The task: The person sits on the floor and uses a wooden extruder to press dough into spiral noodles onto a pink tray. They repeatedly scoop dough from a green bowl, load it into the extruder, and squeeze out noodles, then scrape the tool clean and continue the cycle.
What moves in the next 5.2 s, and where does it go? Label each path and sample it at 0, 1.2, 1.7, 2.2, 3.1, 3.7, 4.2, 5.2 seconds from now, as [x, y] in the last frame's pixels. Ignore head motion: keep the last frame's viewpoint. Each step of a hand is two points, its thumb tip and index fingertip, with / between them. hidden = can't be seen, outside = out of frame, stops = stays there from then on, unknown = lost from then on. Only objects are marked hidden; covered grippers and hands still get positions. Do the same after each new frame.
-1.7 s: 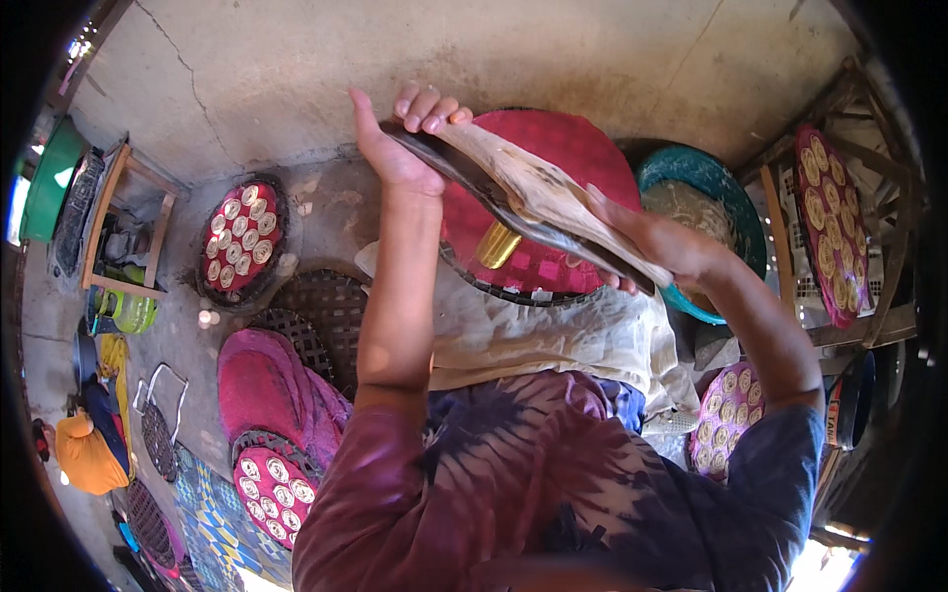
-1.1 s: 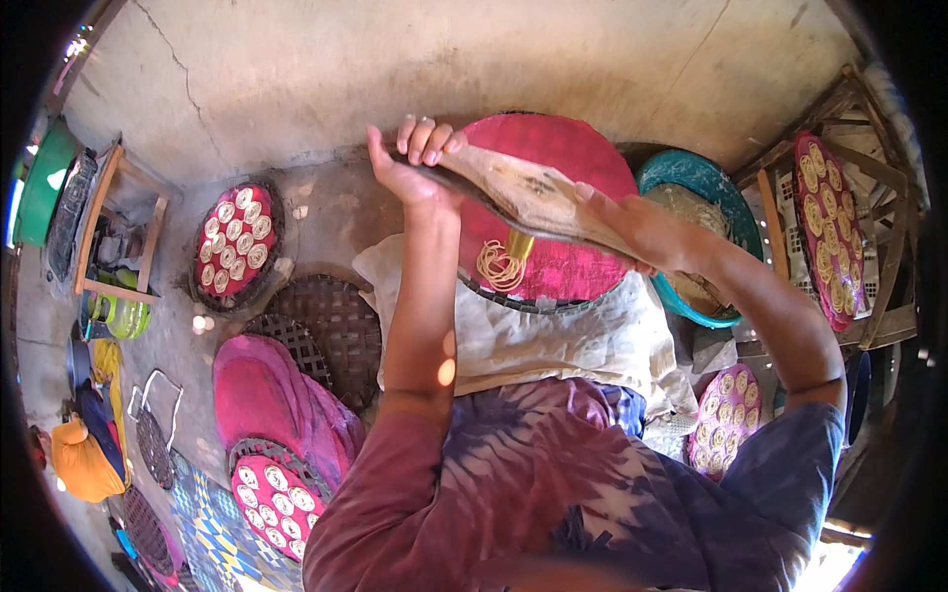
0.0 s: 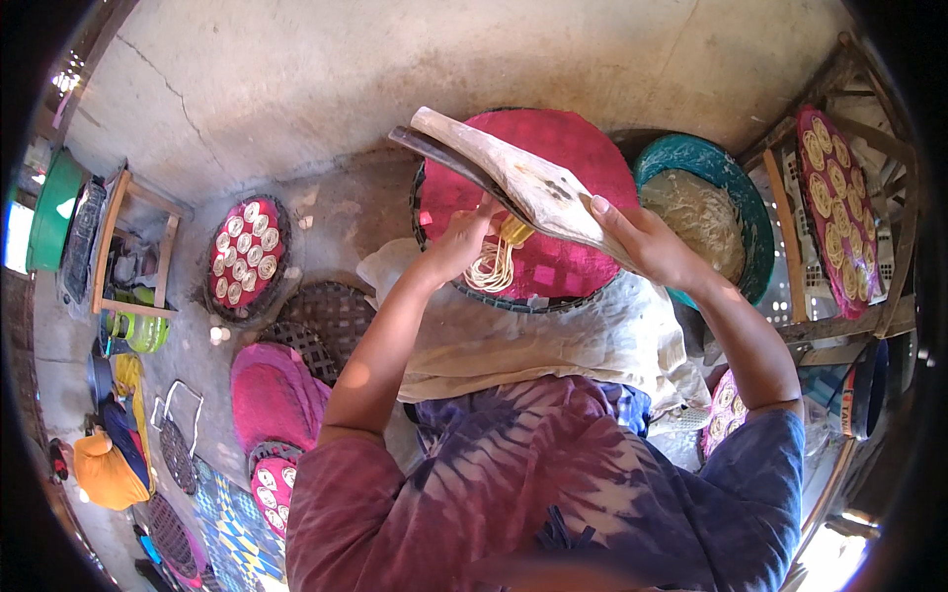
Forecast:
dark wooden extruder base with brass barrel: [518, 222] [439, 364] [556, 270] [489, 220] [270, 240] [344, 137] [568, 167] [313, 35]
pale wooden extruder plunger: [545, 189] [513, 370] [539, 414] [720, 209] [358, 283] [383, 214] [428, 115] [452, 138]
wooden-handled dough spatula: hidden [710, 264] [710, 264] [698, 253] [687, 243] [685, 263] [654, 202] [732, 192]
left hand: [493, 194]/[512, 211] [587, 378]/[612, 358] [562, 347]/[576, 321] [542, 229]/[530, 148] [299, 229]/[279, 219] [377, 115]/[336, 56] [556, 149]/[581, 106] [406, 48]/outside
right hand: [595, 200]/[595, 239] [587, 350]/[578, 305] [528, 405]/[447, 333] [829, 218]/[818, 212] [707, 259]/[704, 255] [707, 273]/[698, 263] [732, 245]/[721, 218] [755, 262]/[756, 235]

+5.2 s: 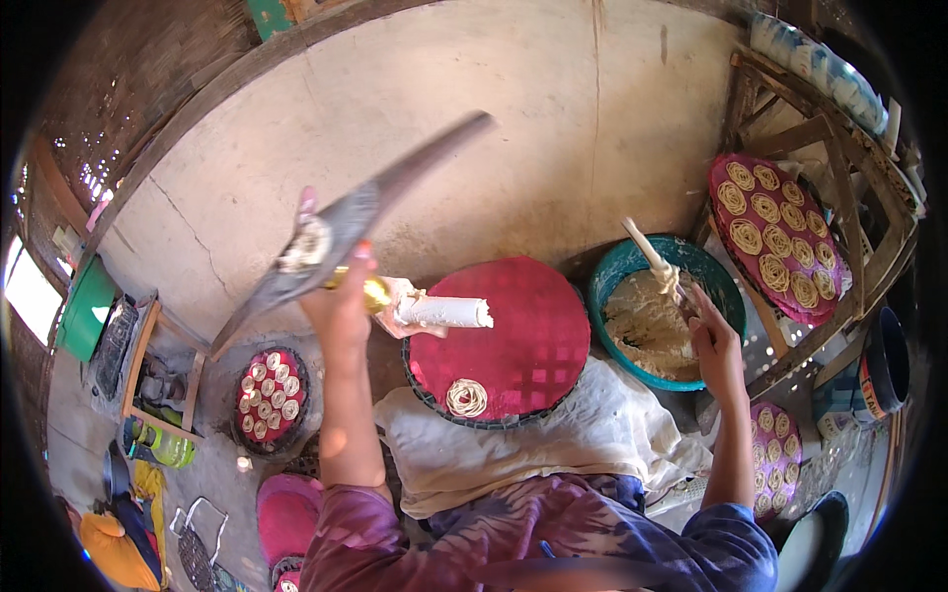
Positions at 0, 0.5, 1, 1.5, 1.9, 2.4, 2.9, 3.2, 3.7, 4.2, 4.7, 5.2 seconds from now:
dark wooden extruder base with brass barrel: [311, 247] [469, 250] [450, 232] [465, 253] [508, 299] [334, 228] [417, 304] [512, 399] [520, 384] [536, 388] [613, 412] [632, 445]
pale wooden extruder plunger: [406, 309] [385, 294] [372, 319] [370, 293] [385, 274] [425, 292] [627, 375] [663, 314] [653, 334] [582, 369] [662, 407] [670, 439]
wooden-handled dough spatula: [667, 277] [538, 317] [517, 306] [529, 318] [541, 307] [654, 344] [685, 371] stops
left hand: [367, 254]/[318, 205] [480, 256]/[430, 188] [461, 237]/[399, 173] [455, 250]/[433, 187] [492, 279]/[515, 221] [387, 240]/[335, 175] [470, 308]/[426, 244] [537, 427]/[549, 327] [536, 404]/[537, 323] [559, 408]/[556, 356] [460, 209]/[456, 161] [603, 252]/[584, 261]
right hand: [698, 328]/[696, 304] [579, 358]/[570, 320] [574, 362]/[558, 322] [576, 367]/[559, 340] [603, 336]/[571, 300] [660, 349]/[668, 322] [675, 366]/[617, 396] [700, 320]/[658, 377] [681, 344]/[637, 320] [587, 430]/[607, 337] [672, 453]/[591, 436] [655, 445]/[597, 438]

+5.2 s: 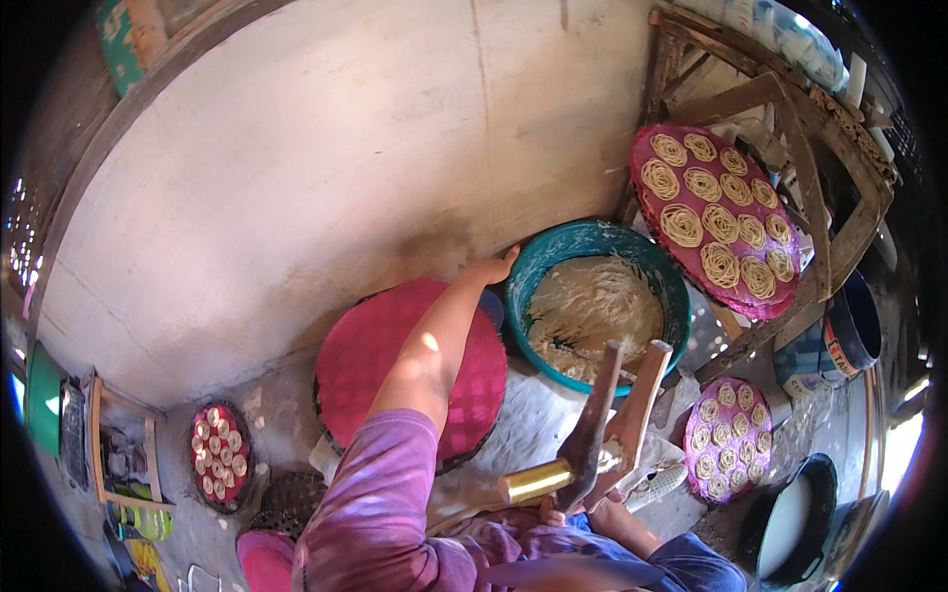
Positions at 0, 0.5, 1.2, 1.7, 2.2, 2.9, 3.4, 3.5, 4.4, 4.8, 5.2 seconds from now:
dark wooden extruder base with brass barrel: [581, 456] [564, 470] [600, 442] [580, 444] [430, 448] [402, 423] [413, 422] [430, 413] [405, 414] [462, 378] [450, 379]
pale wooden extruder plunger: [622, 444] [612, 447] [643, 417] [630, 411] [472, 412] [408, 385] [418, 388] [437, 378] [411, 370] [470, 345] [455, 340]
left hand: [518, 250]/[500, 261] [514, 252]/[500, 290] [225, 416]/[243, 434] [324, 507]/[323, 506] [234, 304]/[350, 263] [285, 336]/[304, 330] [293, 335]/[313, 334] [311, 328]/[328, 329] [253, 323]/[261, 330] [342, 300]/[364, 296] [324, 289]/[347, 289]
right hand: [605, 455]/[542, 452] [603, 455]/[543, 453] [625, 441]/[564, 444] [608, 438]/[540, 455] [569, 396]/[507, 452] [449, 399]/[490, 440] [472, 401]/[511, 445] [489, 389]/[521, 429] [441, 364]/[431, 395] [503, 343]/[524, 395] [506, 338]/[529, 392]

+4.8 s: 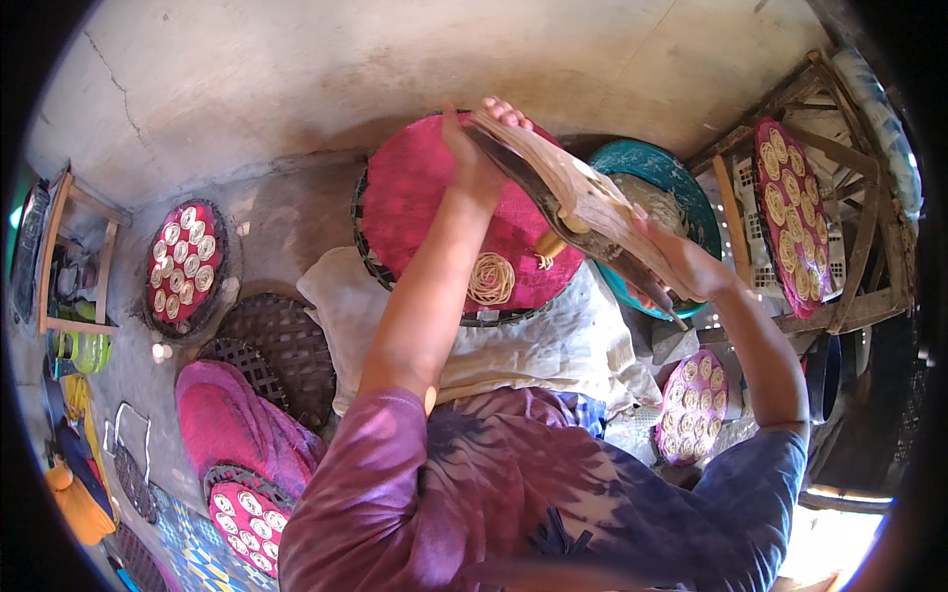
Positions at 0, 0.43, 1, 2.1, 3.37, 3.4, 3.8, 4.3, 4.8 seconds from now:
dark wooden extruder base with brass barrel: [563, 226] [569, 220] [576, 249] [590, 197] [576, 191] [574, 189] [571, 158] [565, 140] [574, 169]
pale wooden extruder plunger: [587, 197] [593, 183] [598, 213] [612, 170] [592, 152] [591, 151] [587, 135] [584, 118] [589, 138]
left hand: [435, 100]/[480, 101] [436, 75]/[481, 82] [464, 108]/[474, 123] [454, 66]/[501, 74] [438, 45]/[459, 65] [437, 36]/[458, 57] [452, 50]/[493, 60] [444, 31]/[476, 41] [466, 51]/[482, 65]
right hand: [635, 208]/[616, 269] [656, 204]/[635, 266] [653, 207]/[588, 232] [662, 174]/[639, 211] [606, 182]/[576, 186] [614, 168]/[578, 174] [624, 142]/[624, 199] [628, 123]/[632, 181] [669, 130]/[607, 168]

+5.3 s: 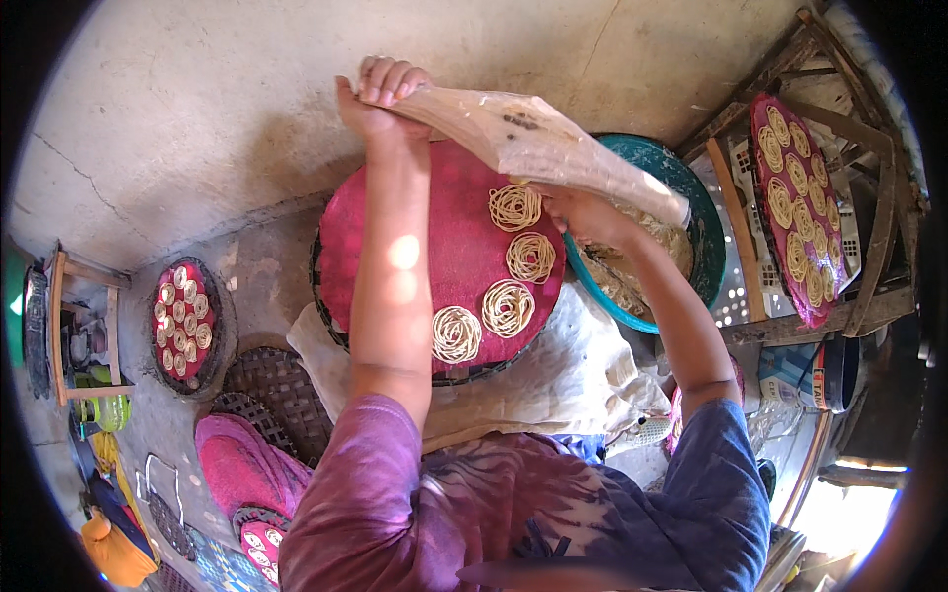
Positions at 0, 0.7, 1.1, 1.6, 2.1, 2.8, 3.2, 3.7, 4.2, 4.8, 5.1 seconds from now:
dark wooden extruder base with brass barrel: [518, 181] [341, 474] [359, 455] [503, 456] [423, 362] [101, 288] [242, 254] [316, 243] [496, 201] [431, 251] [525, 271]
pale wooden extruder plunger: [526, 136] [374, 465] [393, 422] [465, 458] [609, 410] [228, 280] [260, 251] [296, 221] [326, 198] [262, 278] [352, 253]
wooden-handled dough spatula: [653, 311] [653, 311] [653, 311] [653, 311] [640, 298] [628, 285] [635, 273] [604, 288] [700, 245] [665, 295] [648, 307]
round woven tray with pink cloth: [438, 259] [434, 249] [423, 247] stops
left hand: [336, 71]/[353, 89] [169, 386]/[245, 451] [264, 493]/[291, 365] [487, 450]/[484, 395] [456, 407]/[463, 368] [179, 245]/[155, 187] [244, 233]/[212, 189] [331, 238]/[302, 180] [482, 223]/[492, 168] [438, 268]/[420, 221] [530, 271]/[523, 242]
right hand: [554, 196]/[531, 183] [540, 294]/[522, 300] [450, 422]/[429, 394] [480, 401]/[407, 330] [569, 335]/[574, 212] [632, 290]/[637, 285] [648, 291]/[646, 289] [619, 307]/[608, 301] [748, 285]/[731, 265] [705, 320]/[697, 318] [706, 335]/[679, 314]

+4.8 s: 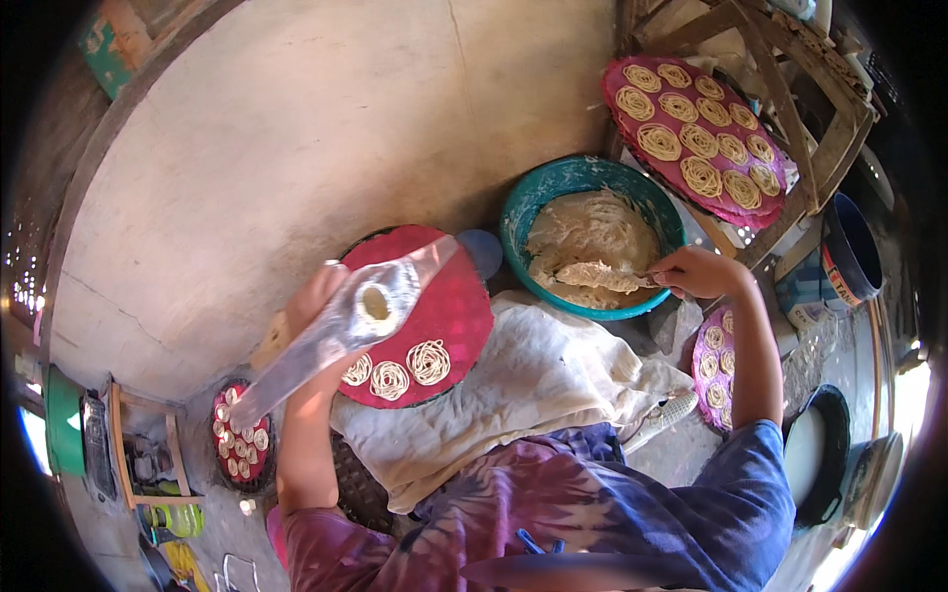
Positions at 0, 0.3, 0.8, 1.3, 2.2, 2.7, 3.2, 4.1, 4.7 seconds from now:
dark wooden extruder base with brass barrel: [373, 303] [441, 298] [339, 276] [298, 281] [194, 447] [208, 460] [162, 491] [406, 407] [446, 295]
pale wooden extruder plunger: [275, 340] [325, 316] [264, 379] [242, 392] [285, 463] [291, 468] [288, 475] [461, 361] [475, 222]
wooden-handled dough spatula: [622, 280] [547, 285] [447, 285] [397, 274] [620, 282] [620, 282] [620, 282] [620, 282] hidden
left hand: [383, 314]/[359, 287] [447, 297]/[428, 278] [348, 278]/[337, 261] [309, 284]/[289, 273] [202, 443]/[198, 436] [210, 451]/[218, 446] [173, 488]/[176, 478] [447, 414]/[441, 384] [273, 177]/[359, 137]
right hand: [661, 282]/[657, 285] [591, 284]/[564, 280] [543, 304]/[509, 271] [444, 320]/[425, 297] [460, 319]/[457, 316] [442, 299]/[440, 291] [558, 282]/[579, 250] [477, 411]/[458, 314] [571, 212]/[520, 336]

